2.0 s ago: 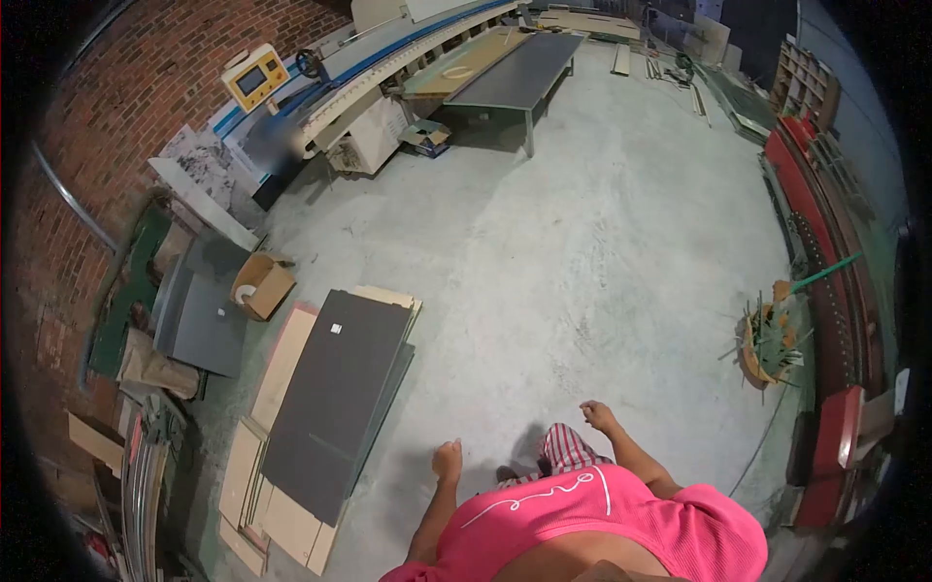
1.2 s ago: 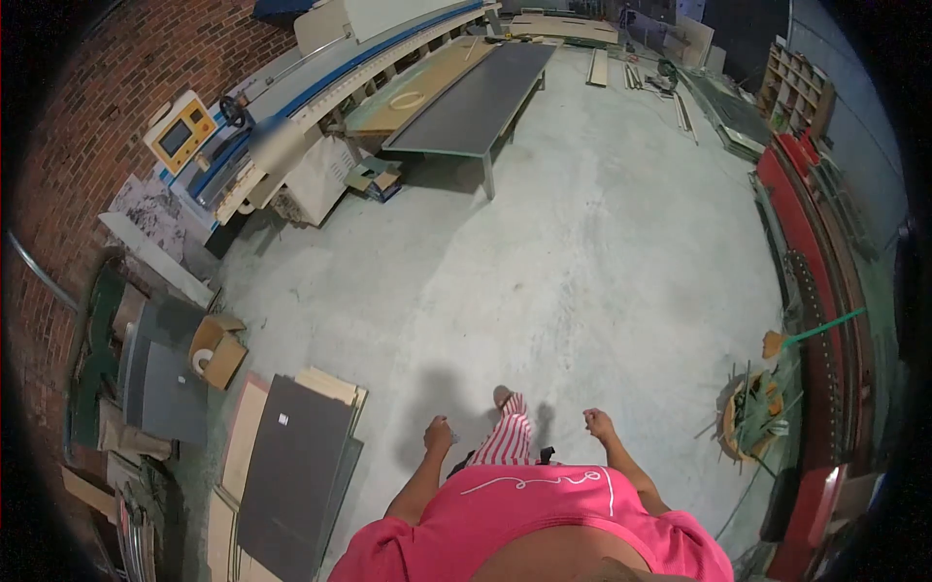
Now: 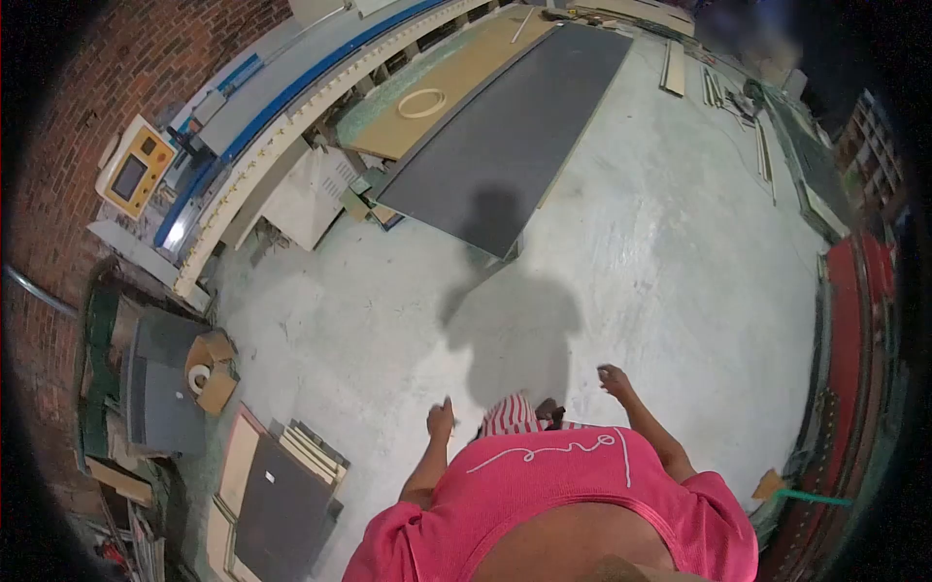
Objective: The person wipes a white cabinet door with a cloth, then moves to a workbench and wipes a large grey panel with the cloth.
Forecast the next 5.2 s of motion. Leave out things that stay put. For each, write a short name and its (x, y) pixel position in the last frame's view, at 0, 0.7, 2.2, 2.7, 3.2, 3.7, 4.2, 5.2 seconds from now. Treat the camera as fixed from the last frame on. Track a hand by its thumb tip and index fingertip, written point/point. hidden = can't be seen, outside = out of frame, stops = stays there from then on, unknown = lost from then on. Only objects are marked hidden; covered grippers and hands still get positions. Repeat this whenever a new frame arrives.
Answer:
light blue-grey cloth: hidden (542, 221) (518, 149) (528, 165) (528, 153) (527, 155) (527, 158) (491, 183)
left hand: (449, 397)/(446, 412) (530, 210)/(545, 224) (541, 224)/(537, 230) (542, 234)/(544, 241) (534, 247)/(533, 256) (543, 222)/(543, 232) (537, 233)/(539, 242) (549, 225)/(548, 232)
right hand: (594, 376)/(595, 367) (545, 221)/(544, 220) (522, 150)/(513, 146) (532, 163)/(523, 164) (531, 152)/(522, 152) (535, 155)/(527, 156) (529, 153)/(522, 156) (497, 178)/(486, 180)

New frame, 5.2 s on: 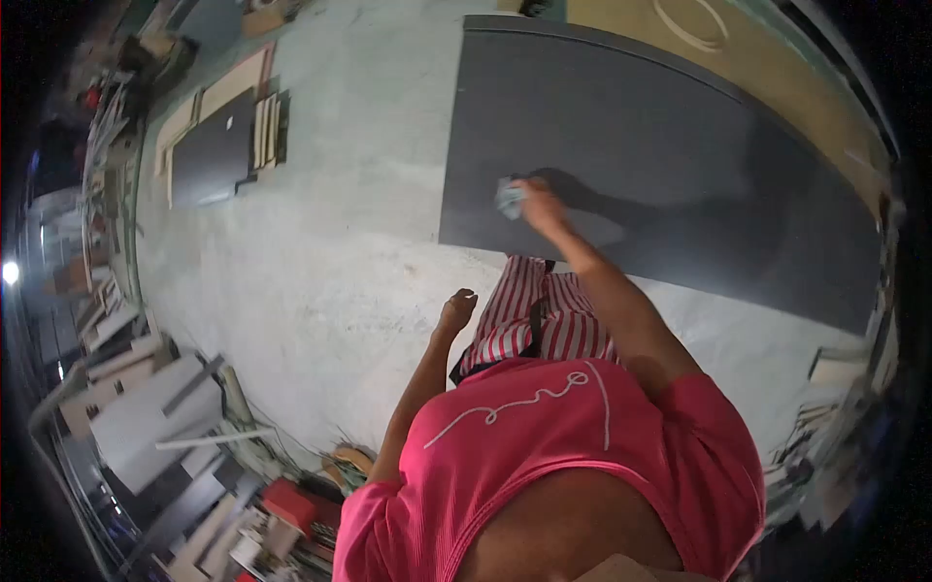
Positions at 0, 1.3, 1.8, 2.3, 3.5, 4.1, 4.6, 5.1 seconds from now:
light blue-grey cloth: (508, 196) (680, 194) (587, 134) (740, 190) (641, 88) (653, 63) (679, 68) (725, 64)
left hand: (474, 297)/(471, 294) (566, 189)/(529, 163) (593, 187)/(549, 152) (589, 190)/(548, 151) (597, 152)/(569, 131) (602, 154)/(577, 129) (668, 127)/(656, 99) (688, 122)/(673, 97)
right hand: (520, 203)/(514, 185) (681, 217)/(688, 200) (588, 158)/(584, 140) (720, 171)/(731, 174) (621, 96)/(629, 91) (647, 81)/(647, 65) (685, 89)/(685, 72) (726, 80)/(729, 69)

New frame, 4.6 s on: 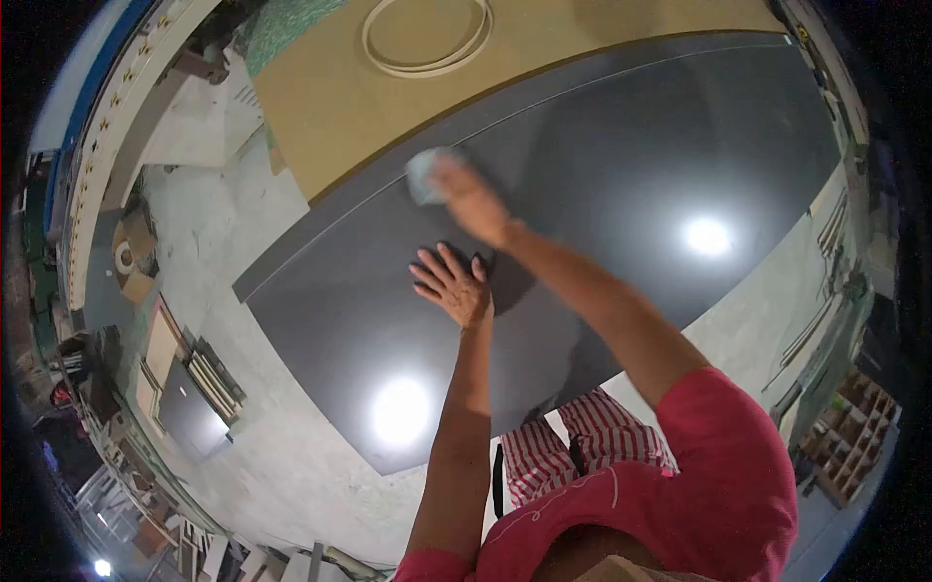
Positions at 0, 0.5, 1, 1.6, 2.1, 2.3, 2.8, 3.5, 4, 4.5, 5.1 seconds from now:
light blue-grey cloth: (430, 173) (483, 94) (653, 62) (589, 121) (565, 237) (576, 229) (600, 252) (719, 250) (672, 308) (772, 215) (761, 139)
left hand: (474, 261)/(434, 247) (491, 234)/(451, 222) (498, 241)/(459, 231) (502, 245)/(465, 236) (498, 251)/(464, 239) (505, 247)/(469, 237) (505, 249)/(470, 239) (505, 251)/(471, 241) (516, 247)/(481, 238) (689, 206)/(674, 191) (666, 197)/(643, 184)
right hand: (459, 192)/(440, 171) (502, 119)/(493, 98) (648, 77)/(658, 65) (601, 145)/(606, 125) (576, 258)/(576, 231) (594, 249)/(588, 227) (610, 283)/(617, 258) (707, 260)/(724, 251) (666, 332)/(672, 309) (760, 220)/(772, 212) (750, 150)/(759, 137)

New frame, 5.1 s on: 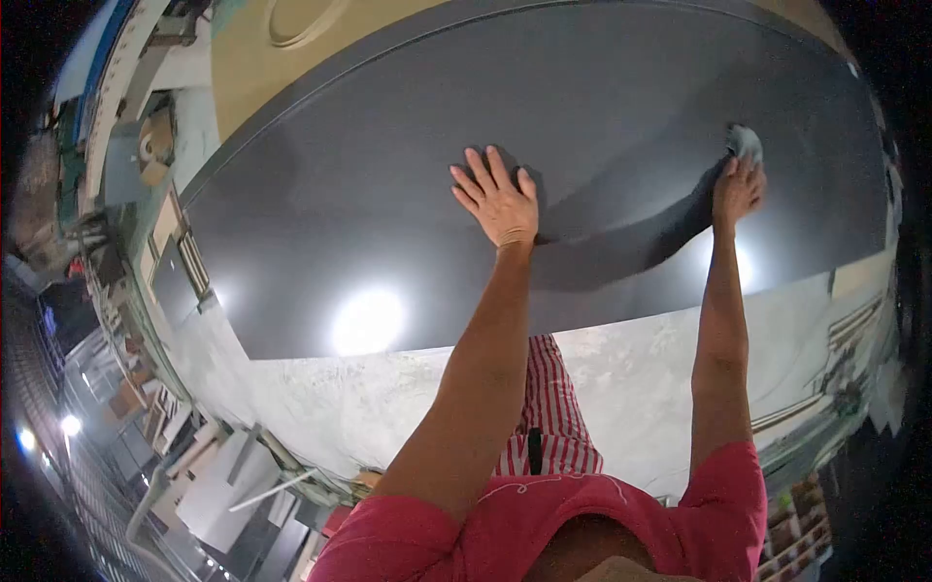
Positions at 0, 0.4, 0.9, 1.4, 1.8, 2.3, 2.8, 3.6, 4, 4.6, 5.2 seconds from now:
light blue-grey cloth: (744, 147) (495, 138) (575, 43) (649, 27) (466, 54) (490, 23) outside (727, 30) (623, 5) (577, 172) (813, 164)
left hand: (519, 169)/(485, 148) (504, 178)/(473, 155) (492, 179)/(461, 154) (485, 181)/(455, 157) (483, 179)/(453, 156) (492, 181)/(463, 159) (492, 178)/(463, 153) (492, 183)/(461, 159) (488, 181)/(454, 160) (494, 184)/(459, 163) (501, 183)/(460, 162)
right hand: (722, 156)/(742, 144) (524, 160)/(514, 130) (565, 86)/(592, 60) (633, 55)/(650, 37) (496, 66)/(497, 56) (529, 20)/(521, 16) (611, 7)/outside (715, 42)/(724, 41) (605, 39)/(613, 10) (587, 204)/(589, 169) (790, 164)/(805, 160)

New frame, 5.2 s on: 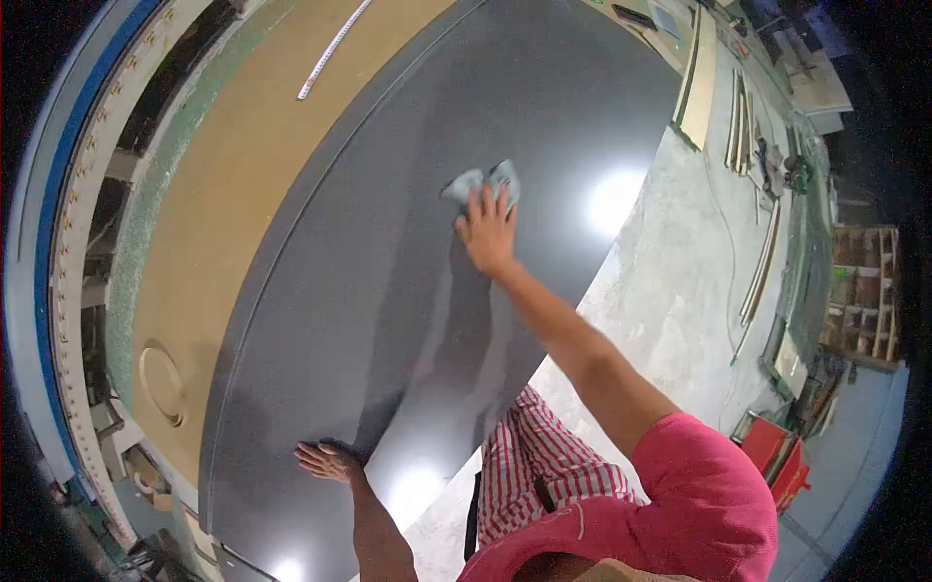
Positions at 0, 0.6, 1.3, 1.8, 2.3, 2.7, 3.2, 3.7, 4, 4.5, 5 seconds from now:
light blue-grey cloth: (484, 186) (517, 299) (383, 242) (380, 238) (388, 237) (514, 169) (603, 153) (625, 145) (628, 150) (676, 77) (618, 150)
left hand: (321, 441)/(299, 443) (365, 352)/(333, 358) (364, 350)/(333, 357) unknown
right hand: (462, 224)/(473, 195) (502, 342)/(504, 312) (389, 277)/(377, 251) (387, 268)/(375, 244) (398, 268)/(381, 243) (511, 194)/(498, 169) (601, 170)/(597, 147) (620, 178)/(618, 152) (633, 187)/(624, 160) (668, 94)/(671, 77) (629, 167)/(618, 151)

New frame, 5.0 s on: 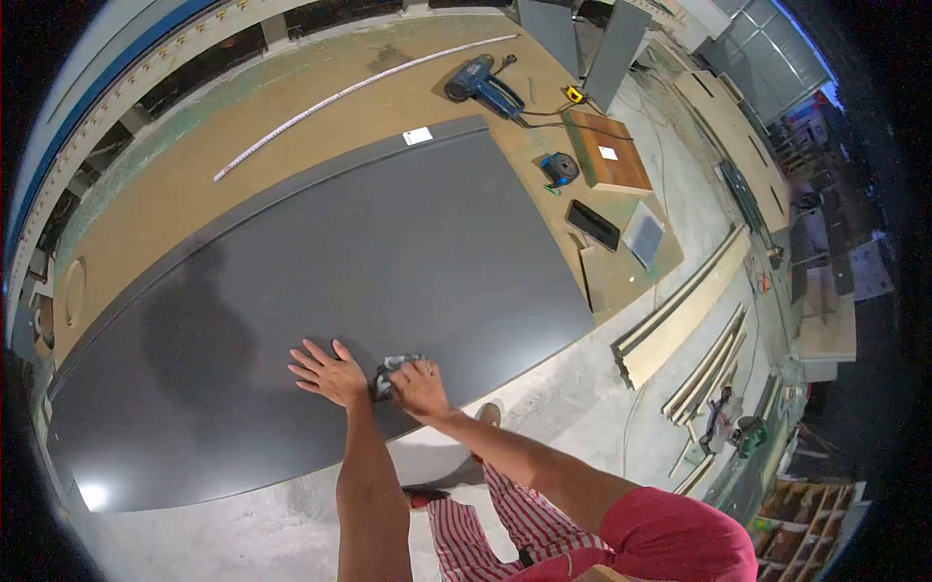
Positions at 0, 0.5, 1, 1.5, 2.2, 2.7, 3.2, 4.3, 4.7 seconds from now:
light blue-grey cloth: (395, 374) (482, 254) (355, 254) (447, 196) (304, 202) (412, 161) (512, 186) (564, 292) (523, 227)
right hand: (395, 396)/(392, 376) (464, 275)/(475, 247) (353, 283)/(345, 251) (430, 214)/(445, 190) (299, 221)/(294, 203) (396, 177)/(400, 157) (500, 197)/(510, 179) (551, 305)/(568, 286) (507, 238)/(524, 219)

